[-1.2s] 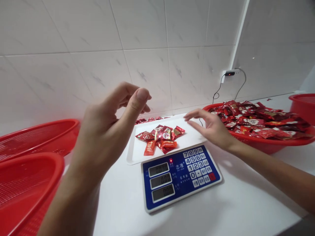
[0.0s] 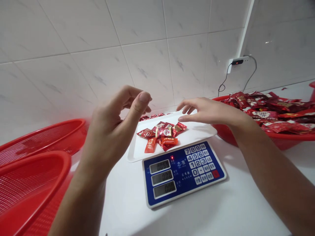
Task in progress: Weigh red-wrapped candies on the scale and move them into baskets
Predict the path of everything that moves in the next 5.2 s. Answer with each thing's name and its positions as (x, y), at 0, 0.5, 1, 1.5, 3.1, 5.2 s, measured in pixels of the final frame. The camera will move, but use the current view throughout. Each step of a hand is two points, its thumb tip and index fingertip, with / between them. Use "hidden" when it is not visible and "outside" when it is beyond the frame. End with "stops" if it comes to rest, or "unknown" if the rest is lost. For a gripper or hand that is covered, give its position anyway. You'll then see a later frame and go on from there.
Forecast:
bunch of red-wrapped candies: (162, 135) (162, 135) (162, 135) (164, 135) (165, 125) hidden
left hand: (152, 92)/(152, 104) (156, 94)/(155, 106) (157, 96)/(156, 107) (163, 120)/(155, 115) (166, 127)/(166, 126) unknown
right hand: (179, 120)/(177, 112) (177, 127)/(175, 117) (176, 127)/(176, 117) (176, 135)/(174, 117) (184, 124)/(177, 118) (205, 110)/(199, 104)

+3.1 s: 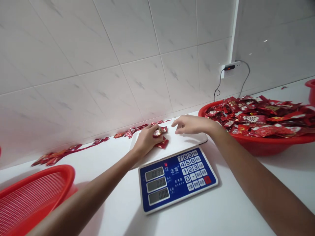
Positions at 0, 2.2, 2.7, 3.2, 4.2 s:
bunch of red-wrapped candies: (158, 134) hidden hidden (36, 201) (36, 201)
bunch of red-wrapped candies: hidden hidden hidden (228, 94) (164, 114)
right hand: (176, 132)/(171, 126) (195, 118)/(190, 113) (224, 129)/(224, 130) (221, 96)/(227, 101) (157, 113)/(165, 121)

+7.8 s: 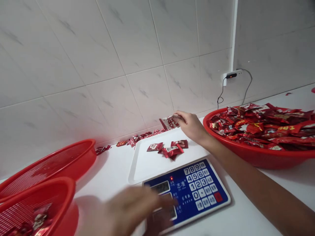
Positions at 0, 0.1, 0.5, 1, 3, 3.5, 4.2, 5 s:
white and red patterned candy packet: (170, 123) (172, 121) (174, 127) (173, 131) (164, 143) stops
red candy packet with white label: (155, 147) (155, 147) (147, 154) (140, 161) (150, 163) stops
dark red candy packet: hidden hidden hidden hidden hidden hidden (158, 117) (168, 131)
small orange-red candy: hidden hidden hidden hidden hidden hidden (159, 132) (141, 130)
right hand: (173, 118)/(170, 121) (175, 115)/(174, 120) (177, 122)/(177, 125) (170, 135)/(169, 127) (226, 137)/(218, 131) (226, 125)/(221, 129) (159, 123)/(158, 125) (169, 134)/(168, 135)

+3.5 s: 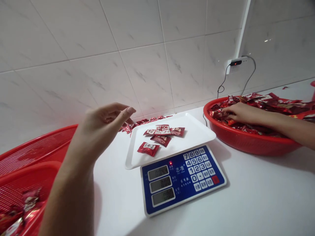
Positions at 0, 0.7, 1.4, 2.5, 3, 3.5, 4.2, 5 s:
dark red candy packet: hidden (159, 97) (169, 115) (172, 141) stops
small orange-red candy: hidden (159, 116) (138, 112) (146, 139) stops
small orange-red candy: hidden hidden hidden hidden hidden (221, 104) (178, 125) (178, 125)
left hand: (138, 108)/(136, 114) (171, 116)/(164, 118) (143, 107)/(138, 112) (127, 103)/(129, 106) (137, 107)/(137, 112) (138, 106)/(133, 110) (134, 106)/(136, 110) (143, 109)/(144, 112)
right hand: (227, 113)/(221, 117) (159, 107)/(158, 108) (169, 119)/(167, 121) unknown

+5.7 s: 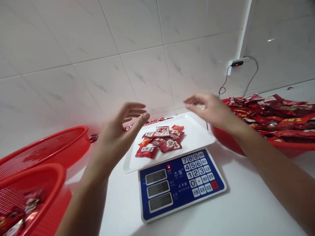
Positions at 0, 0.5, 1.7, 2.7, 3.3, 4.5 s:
bunch of red-wrapped candies: (161, 141) (168, 138) (158, 128) (149, 143) (153, 138) (143, 130)
left hand: (152, 116)/(148, 110) (176, 150)/(170, 123) (165, 130)/(164, 125) (155, 155)/(154, 148) (152, 146)/(149, 143) (154, 133)/(150, 129)
right hand: (185, 107)/(182, 105) (172, 142)/(164, 133) (166, 128)/(153, 122) (161, 151)/(154, 147) (152, 170)/(135, 169) (162, 147)/(154, 152)

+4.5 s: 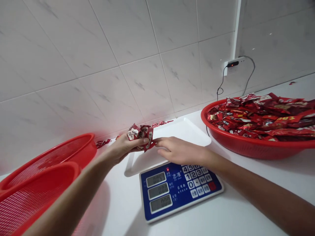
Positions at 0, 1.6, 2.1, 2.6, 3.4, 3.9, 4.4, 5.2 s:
bunch of red-wrapped candies: (141, 136) hidden (42, 211) stops
handful of red-wrapped candies: hidden (216, 117) (229, 98) (166, 124) (167, 132) (169, 125) (170, 135) (182, 111)
small red candy packet: hidden hidden hidden hidden hidden (160, 148) (160, 148) (168, 141)
right hand: (159, 151)/(153, 156) (227, 132)/(213, 122) (222, 107)/(219, 104) (153, 130)/(152, 120) (164, 145)/(163, 135) (160, 139)/(165, 129) (172, 144)/(171, 142) (168, 106)/(170, 100)

